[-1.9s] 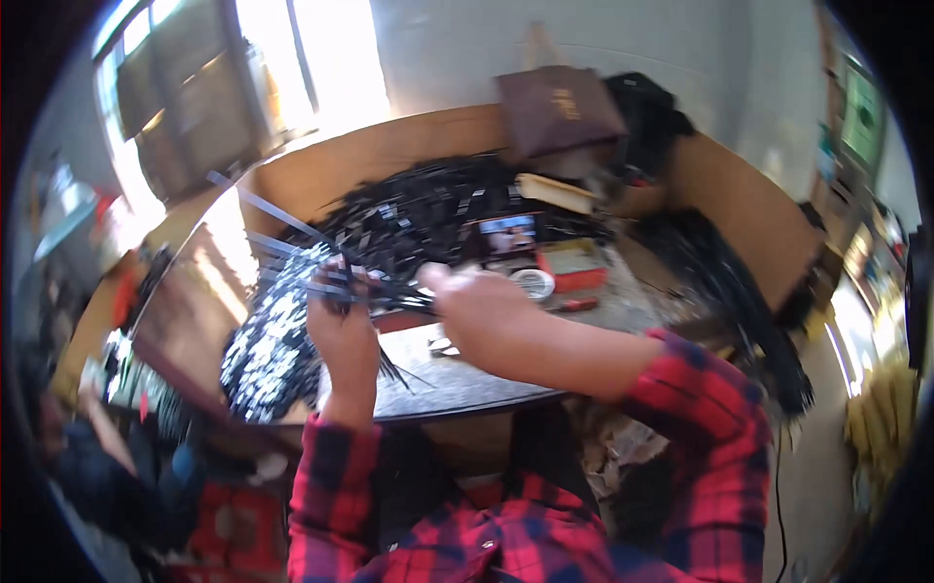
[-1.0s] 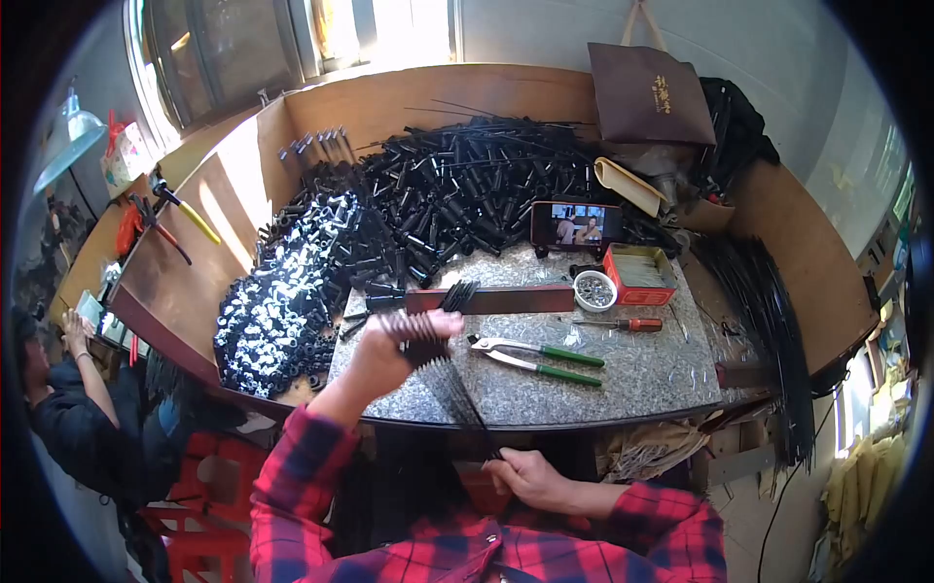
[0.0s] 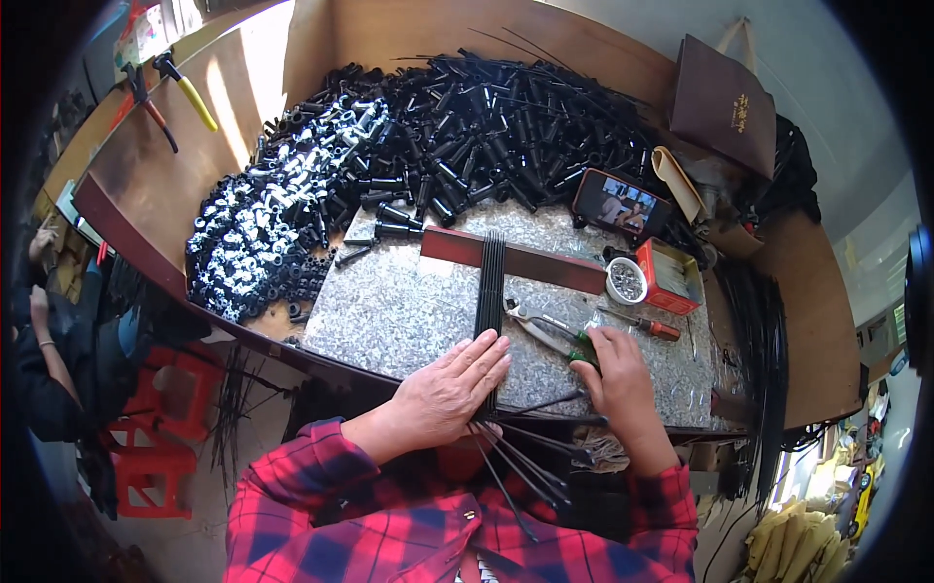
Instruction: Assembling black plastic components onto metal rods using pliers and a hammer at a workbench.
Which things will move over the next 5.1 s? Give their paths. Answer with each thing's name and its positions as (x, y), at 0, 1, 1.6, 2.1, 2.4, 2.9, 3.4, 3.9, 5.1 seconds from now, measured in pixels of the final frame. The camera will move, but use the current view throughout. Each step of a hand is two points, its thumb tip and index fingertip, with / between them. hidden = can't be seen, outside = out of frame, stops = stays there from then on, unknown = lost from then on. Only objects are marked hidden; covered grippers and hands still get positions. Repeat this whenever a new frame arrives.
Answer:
green-handled pliers: (562, 338) (614, 353) stops
thin metal wire: hidden hidden (629, 230) (526, 247) (526, 244) (522, 243) (516, 242) (511, 241) hidden
left hand: (482, 409)/(504, 357) (473, 400)/(513, 345) (488, 402)/(509, 347) (497, 421)/(510, 350) stops
right hand: (582, 362)/(594, 333) (671, 284)/(673, 275) (653, 255)/(645, 238) (560, 266)/(543, 247) (562, 264)/(544, 246) (557, 265)/(540, 245) (557, 264)/(537, 242) (552, 261)/(534, 243) (619, 236)/(605, 217)

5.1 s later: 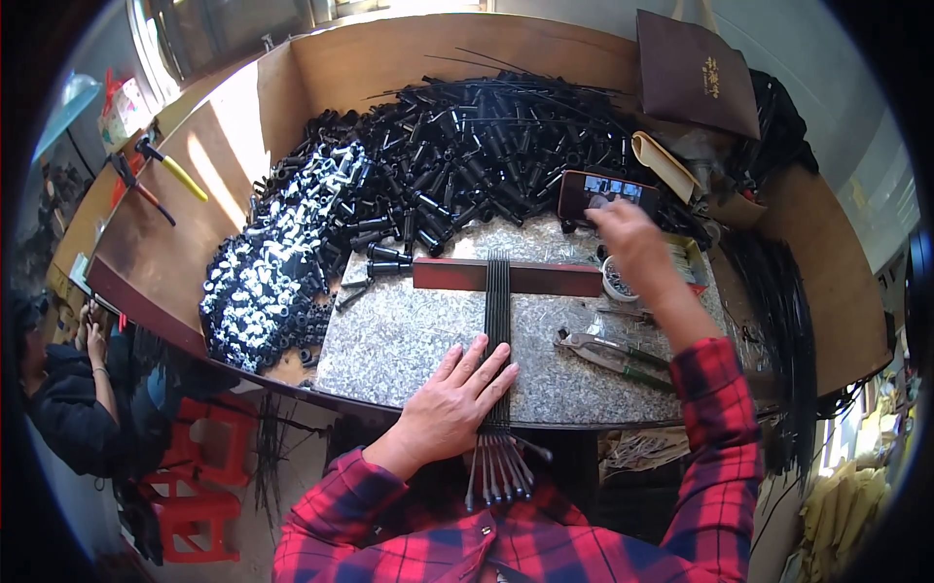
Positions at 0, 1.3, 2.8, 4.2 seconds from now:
right hand: (616, 232)/(599, 216) (568, 262)/(552, 254) (558, 262)/(540, 253) (530, 258)/(519, 248)

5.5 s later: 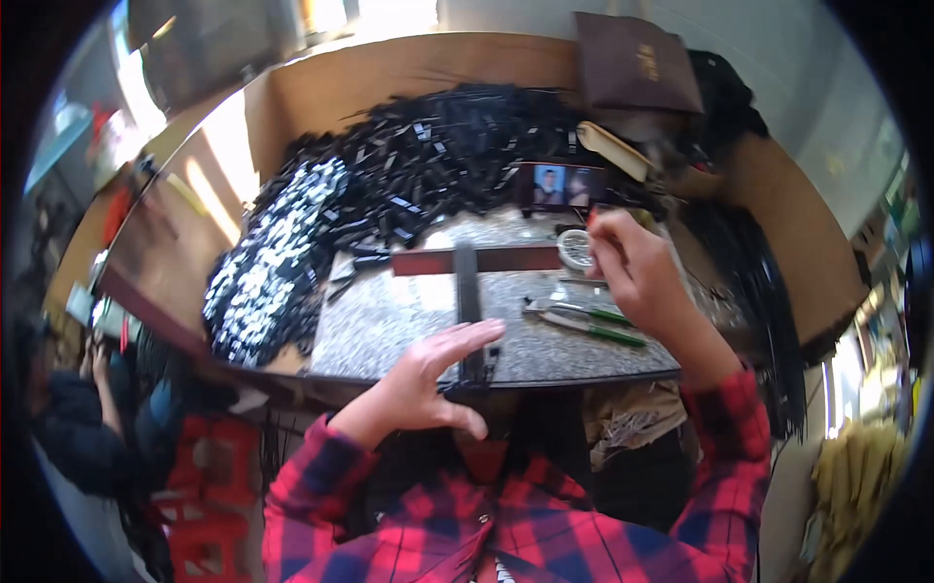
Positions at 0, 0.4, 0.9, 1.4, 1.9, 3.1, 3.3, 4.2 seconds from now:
bundle of black umbrella ribs: (470, 328) (447, 358) (455, 361) (453, 360) (452, 359) (454, 341) (459, 334) (480, 336)
thin metal wire: (581, 217) (539, 328) (515, 345) (512, 347) (507, 347) (423, 385) (416, 379) (492, 426)
left hand: (483, 437)/(495, 327) (496, 424)/(512, 331) (492, 374)/(505, 345) unknown
right hand: (595, 240)/(592, 236) (589, 355)/(567, 334) (578, 368)/(536, 352) (575, 367)/(532, 348) (576, 366)/(529, 350) (481, 404)/(458, 360) (467, 395)/(461, 373) unknown

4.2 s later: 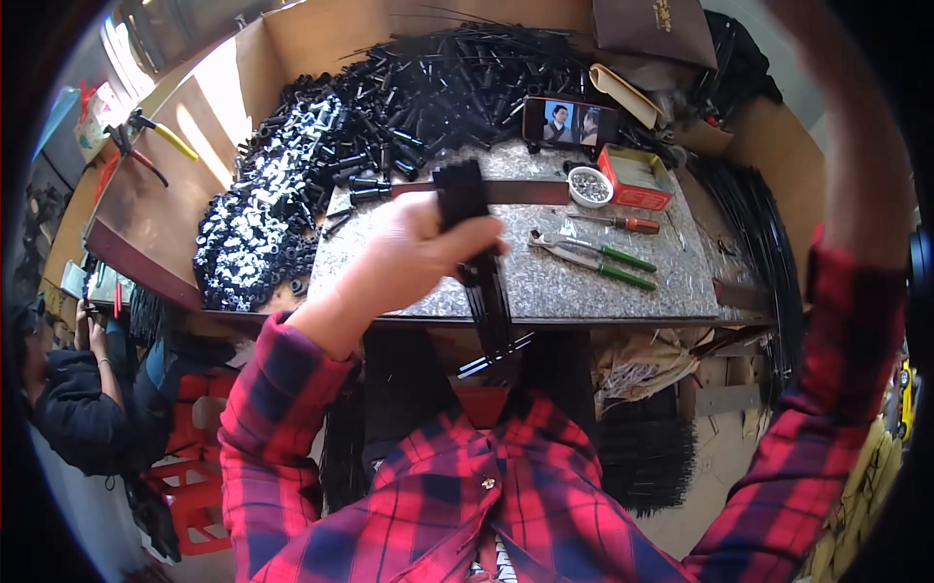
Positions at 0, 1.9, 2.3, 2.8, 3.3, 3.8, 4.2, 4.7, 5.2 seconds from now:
bundle of black umbrella ribs: (479, 262) (562, 215) (488, 302) (502, 292) (480, 319) (472, 371) stops
short black plastic notch cap: hidden hidden hidden hidden hidden hidden hidden (423, 230) (420, 251)
left hand: (473, 230)/(473, 241) (452, 393)/(469, 374) (452, 391)/(452, 374) (476, 296)/(459, 194) (524, 381)/(558, 303) (305, 214)/(297, 202) (304, 200)/(299, 187) (423, 226)/(427, 209) (412, 246)/(420, 226)

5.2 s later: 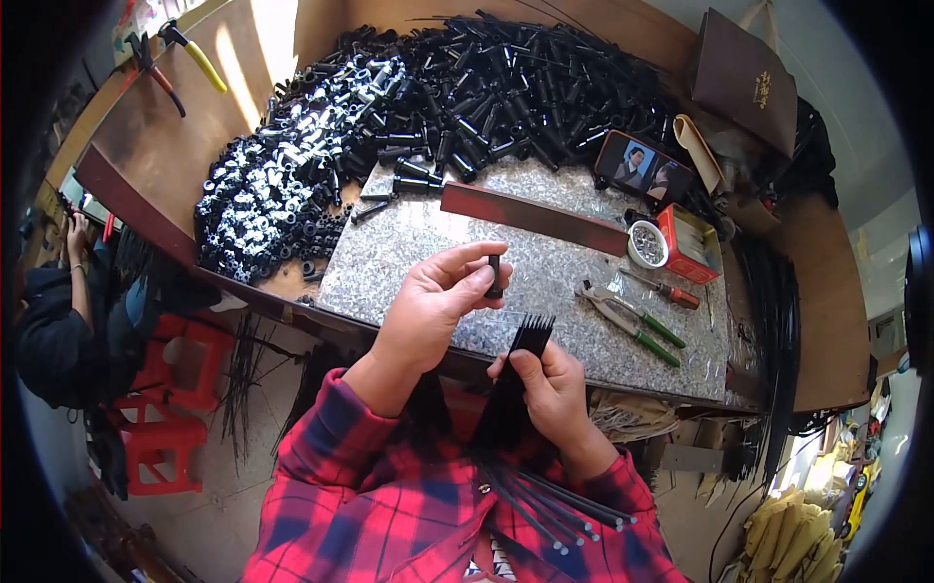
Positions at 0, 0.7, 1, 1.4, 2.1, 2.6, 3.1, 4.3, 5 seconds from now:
short black plastic notch cap: (493, 275) (499, 287) (506, 287) (506, 292) (506, 295) (511, 300) (503, 302) (500, 307) (500, 309)
left hand: (488, 269)/(501, 245) (493, 285)/(506, 258) (496, 287)/(510, 261) (495, 290)/(511, 262) (495, 296)/(514, 267) (494, 323)/(509, 300) (499, 327)/(506, 300) (480, 316)/(514, 312) (481, 324)/(513, 311)
right hand: (516, 353)/(505, 361) (508, 347)/(497, 357) (512, 346)/(499, 354) (508, 346)/(494, 347) (505, 344)/(496, 357) (506, 346)/(496, 350) (496, 357)/(496, 346) stops

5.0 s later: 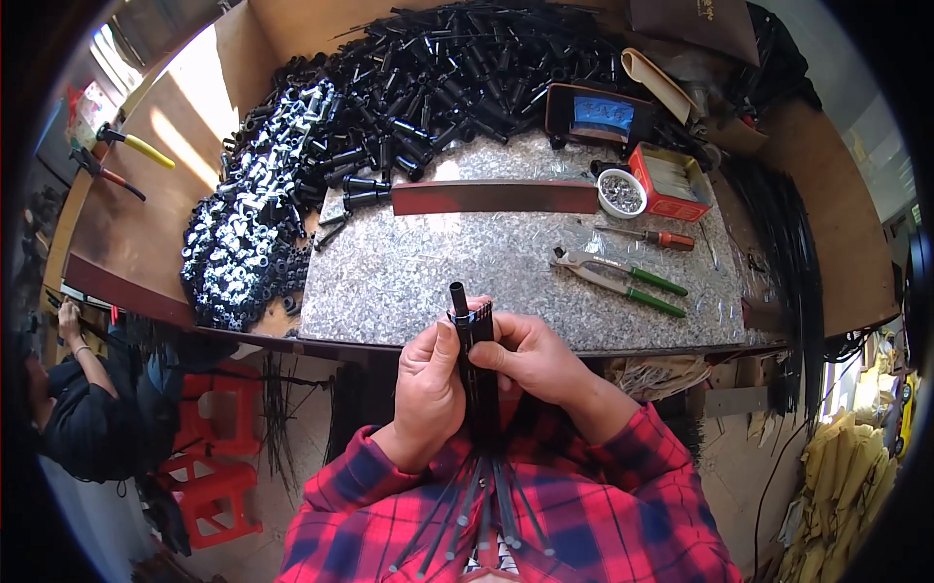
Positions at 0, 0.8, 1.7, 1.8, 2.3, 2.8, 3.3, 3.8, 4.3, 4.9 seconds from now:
bundle of black umbrella ribs: (483, 404) (474, 398) (484, 391) (483, 394) (483, 389) (479, 388) (474, 390) (475, 390) (468, 391) (467, 398)
short black plastic notch cap: (461, 303) (469, 302) (488, 296) (487, 294) (487, 305) hidden hidden hidden hidden hidden
long black plastic runner sleeve: hidden hidden (524, 197) (528, 228) (478, 264) (478, 259) (468, 265) (469, 262) (474, 264) (464, 272)
left hand: (440, 323)/(476, 302) (449, 317)/(497, 299) (464, 313)/(509, 295) (466, 313)/(511, 295) (470, 312)/(519, 305) (468, 313)/(515, 301) (463, 312)/(514, 319) (464, 315)/(515, 321) (456, 313)/(510, 319) (445, 317)/(487, 330)
right hand: (468, 350)/(480, 359) (548, 216)/(555, 215) (541, 192)/(543, 188) (549, 224)/(548, 214) (473, 253)/(469, 238) (457, 260)/(485, 233) (467, 275)/(450, 228) (471, 272)/(460, 229) (470, 283)/(466, 244) (474, 338)/(471, 293)

